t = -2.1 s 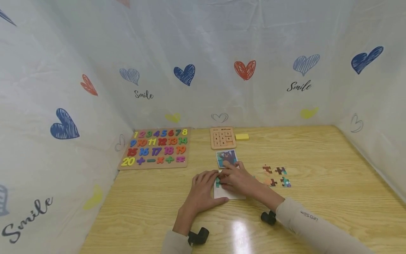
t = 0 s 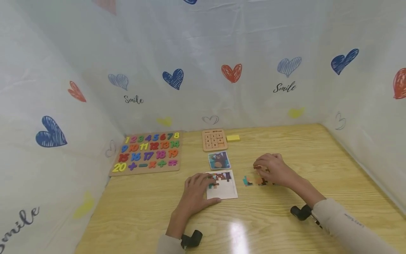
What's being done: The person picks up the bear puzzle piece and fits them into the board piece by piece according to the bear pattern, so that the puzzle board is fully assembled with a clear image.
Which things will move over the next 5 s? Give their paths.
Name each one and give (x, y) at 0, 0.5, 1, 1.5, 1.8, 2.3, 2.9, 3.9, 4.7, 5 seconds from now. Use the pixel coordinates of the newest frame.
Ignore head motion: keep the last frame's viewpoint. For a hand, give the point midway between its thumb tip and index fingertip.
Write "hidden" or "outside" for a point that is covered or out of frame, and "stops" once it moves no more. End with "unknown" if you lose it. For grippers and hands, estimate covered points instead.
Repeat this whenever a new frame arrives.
brown bear chest puzzle piece: (258, 168) (258, 168) (258, 169) (256, 168) (253, 168) (246, 170) (237, 173) (224, 178) (220, 180) (219, 180)
right hand: (255, 171) (259, 171) (258, 172) (256, 172) (253, 171) (246, 173) (236, 176) (224, 181) (220, 182) (218, 184)

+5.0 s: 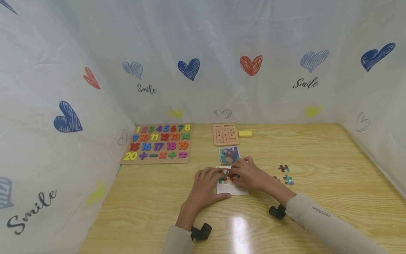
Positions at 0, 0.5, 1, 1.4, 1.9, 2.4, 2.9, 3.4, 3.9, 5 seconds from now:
dark purple and teal puzzle piece: (284, 169) (284, 169) (284, 169) (284, 169) (284, 169) (284, 169) (284, 169) (284, 169) (285, 168) (278, 164)
right hand: (229, 180) (229, 181) (229, 182) (230, 183) (228, 182) (245, 172) (270, 169) (284, 169) (286, 169) (279, 167)

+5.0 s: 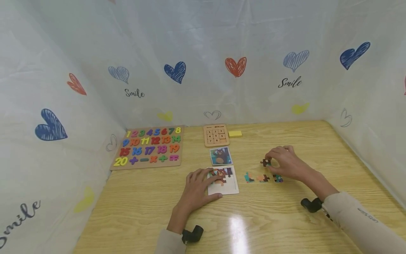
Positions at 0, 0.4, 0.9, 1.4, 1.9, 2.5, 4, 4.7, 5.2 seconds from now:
dark purple and teal puzzle piece: (266, 162) (260, 163) (252, 167) (246, 167) (241, 169) (237, 172) (229, 176) stops
right hand: (267, 165) (261, 166) (253, 168) (246, 171) (240, 173) (236, 175) (228, 180) (227, 181) (243, 176)

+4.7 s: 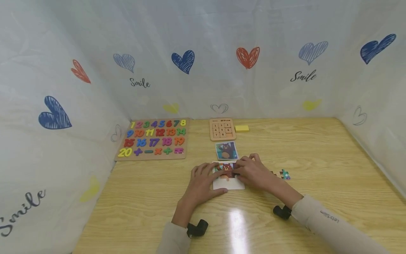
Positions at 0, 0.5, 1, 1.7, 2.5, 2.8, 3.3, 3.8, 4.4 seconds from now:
turquoise corner puzzle piece: (255, 175) (255, 175) (257, 175) (255, 174) (246, 173) (242, 173) (236, 174) (230, 175) (225, 177)
left hand: (225, 182) (227, 182) (234, 182) (224, 180) stops
right hand: (234, 177) (251, 172) (256, 176) (256, 175) (246, 176) (242, 176) (236, 176) (230, 177) (224, 180)

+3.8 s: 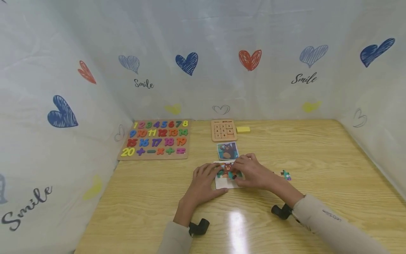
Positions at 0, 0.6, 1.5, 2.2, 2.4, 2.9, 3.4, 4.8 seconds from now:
turquoise corner puzzle piece: (232, 175) (226, 177) (221, 180) stops
right hand: (232, 177) (226, 180) (221, 183) (220, 185) (221, 184) (243, 174) (264, 172) (271, 179)

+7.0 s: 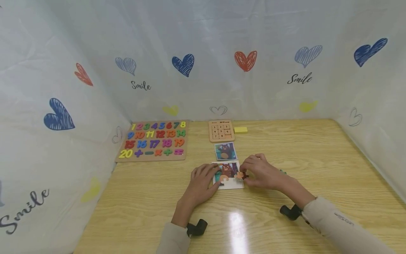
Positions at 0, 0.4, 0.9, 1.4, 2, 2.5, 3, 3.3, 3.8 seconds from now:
orange and brown bear belly puzzle piece: (241, 176) (237, 177) (234, 177) (231, 177) (227, 179) stops
right hand: (242, 179) (237, 180) (234, 180) (231, 180) (228, 181) stops

